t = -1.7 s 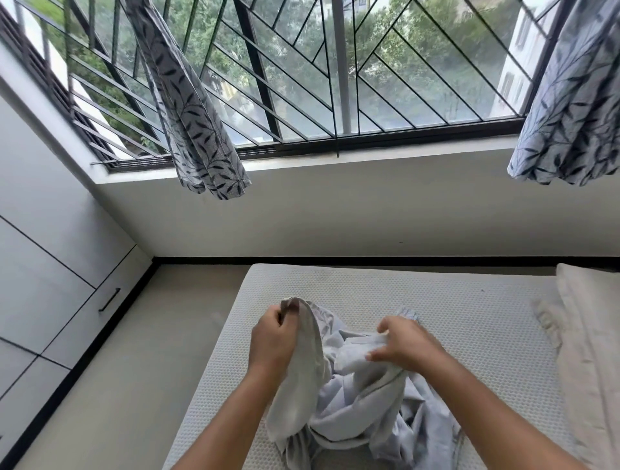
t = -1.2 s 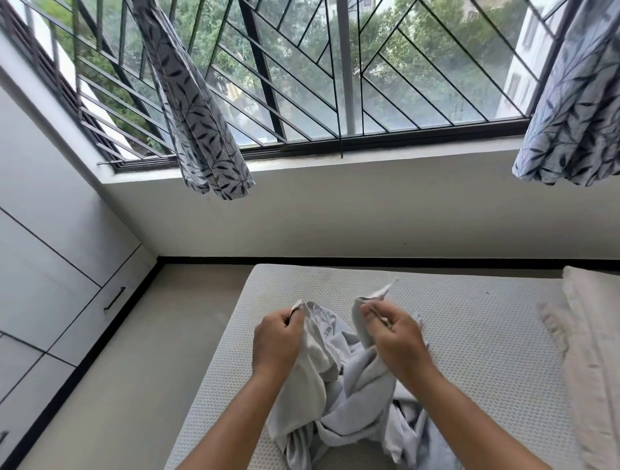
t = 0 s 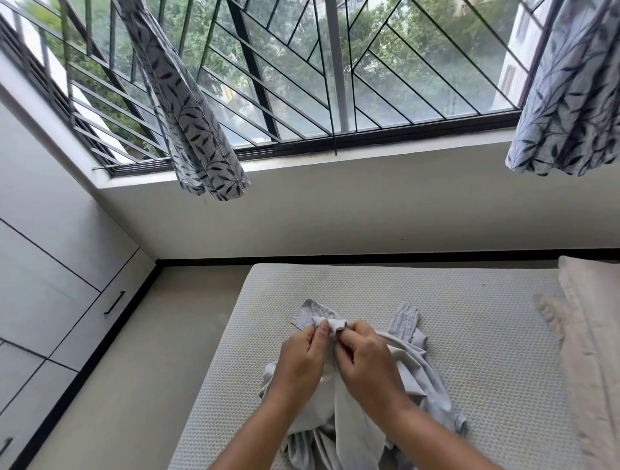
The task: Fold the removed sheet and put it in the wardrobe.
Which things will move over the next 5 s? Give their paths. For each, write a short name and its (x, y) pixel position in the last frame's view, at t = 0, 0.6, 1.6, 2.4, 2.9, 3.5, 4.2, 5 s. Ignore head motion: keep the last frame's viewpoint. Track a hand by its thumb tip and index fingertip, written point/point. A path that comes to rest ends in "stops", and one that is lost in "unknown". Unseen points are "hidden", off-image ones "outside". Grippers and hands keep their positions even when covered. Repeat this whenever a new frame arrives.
light grey bed sheet: (349, 402) (356, 408) (329, 382) (249, 186) (316, 75) (329, 47) (391, 106) (411, 164)
left hand: (327, 321)/(332, 349) (333, 317)/(356, 335) (313, 324)/(320, 306) (200, 24)/(198, 52) (247, 103)/(251, 105) outside (267, 108)/(270, 119) (222, 174)/(230, 189)
right hand: (332, 338)/(331, 348) (326, 338)/(319, 317) (304, 301)/(296, 296) (227, 91)/(247, 76) outside outside outside unknown

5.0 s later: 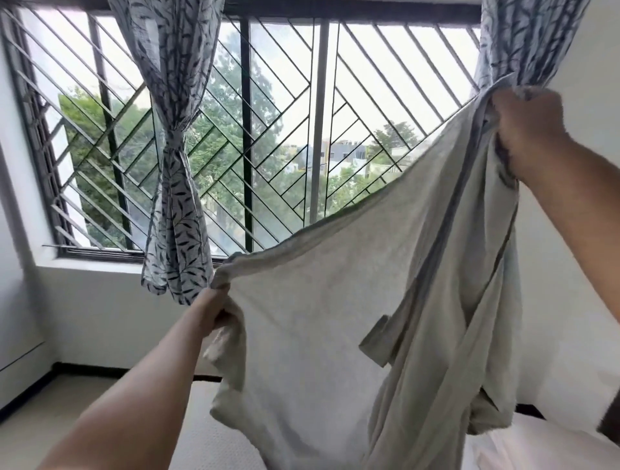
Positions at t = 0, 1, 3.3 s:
light grey bed sheet: (387, 305) (411, 315) (341, 298)
left hand: (230, 284)/(230, 297) (344, 390)/(344, 394) unknown
right hand: (501, 86)/(508, 109) (429, 124)/(422, 138) (523, 206)/(516, 206)

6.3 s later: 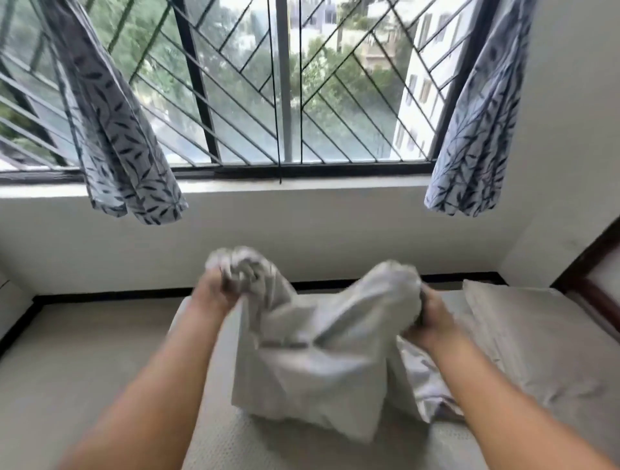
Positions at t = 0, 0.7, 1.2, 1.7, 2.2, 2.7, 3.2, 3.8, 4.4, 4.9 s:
light grey bed sheet: hidden (332, 158) (269, 429) outside outside outside (296, 454) (283, 449) (258, 457) outside

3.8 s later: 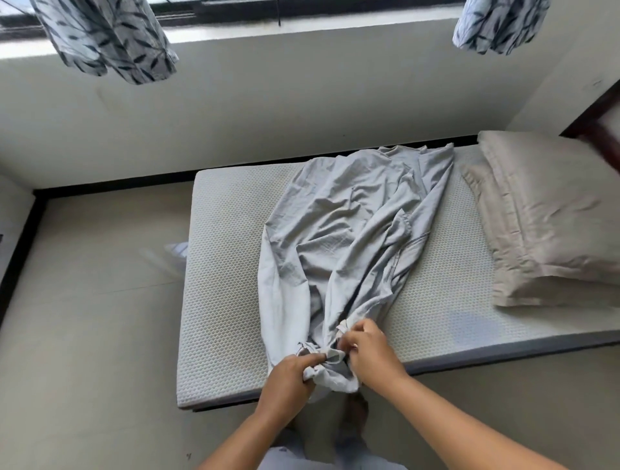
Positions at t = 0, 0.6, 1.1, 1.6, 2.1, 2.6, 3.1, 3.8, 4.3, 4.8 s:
light grey bed sheet: (344, 252) (325, 258) (326, 272) (334, 269) (339, 260) (344, 259) (346, 267) (340, 262) (340, 243) (365, 251)
left hand: (310, 377)/(329, 353) (294, 389)/(298, 360) (324, 380)/(322, 353) (303, 337)/(294, 350) (353, 360)/(343, 332) (323, 323)/(321, 339) (260, 289)/(273, 280) (280, 246)/(292, 235) (304, 273)/(305, 253) (340, 213)/(341, 226)
right hand: (351, 350)/(338, 352) (353, 321)/(341, 329) (367, 311)/(352, 317) (398, 288)/(390, 299) (344, 316)/(335, 323) (354, 318)/(345, 322) (417, 284)/(416, 298) (315, 219)/(299, 216) (330, 250)/(313, 250) (388, 250)/(380, 243)

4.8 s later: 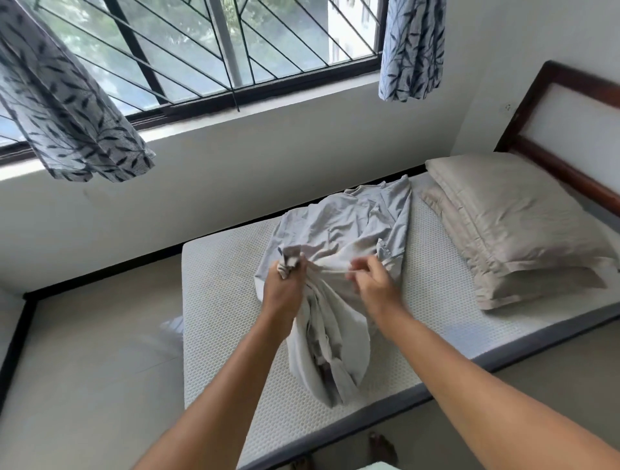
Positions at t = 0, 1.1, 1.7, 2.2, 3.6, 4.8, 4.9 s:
light grey bed sheet: (334, 281) (313, 270) (263, 305) (257, 347) (260, 230) (349, 299) (341, 303)
left hand: (305, 254)/(309, 264) (254, 221)/(257, 228) (191, 309)/(191, 307) (188, 411)/(201, 421) (184, 135)/(220, 122) (215, 317)/(212, 326) (228, 349)/(232, 363)
right hand: (355, 276)/(347, 271) (305, 310)/(304, 299) (286, 376)/(276, 379) outside/(215, 460) (333, 243)/(318, 233) (308, 313)/(292, 321) (299, 328)/(282, 334)

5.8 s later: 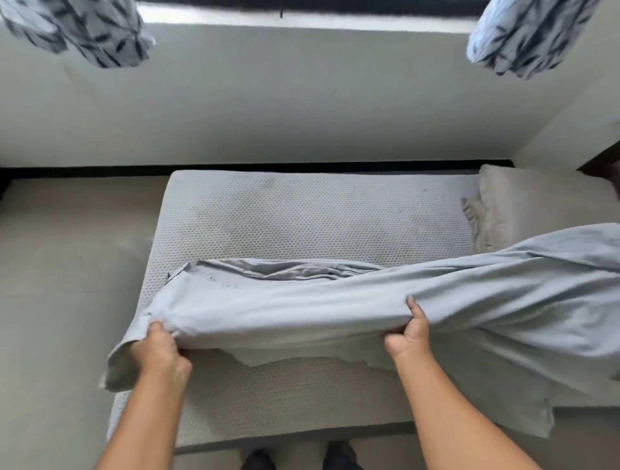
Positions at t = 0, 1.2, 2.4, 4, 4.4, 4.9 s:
light grey bed sheet: (387, 305) (354, 320) (425, 305) (429, 328) (442, 327) (430, 319)
left hand: (160, 311)/(163, 312) (211, 343)/(199, 343) (398, 353)/(409, 343) (475, 381)/(488, 355) (497, 390)/(506, 382) (465, 293)/(471, 299)
right hand: (402, 296)/(392, 294) (429, 363)/(427, 360) (502, 288)/(489, 285) (509, 366)/(502, 369) (556, 373)/(533, 354) (524, 317)/(529, 312)

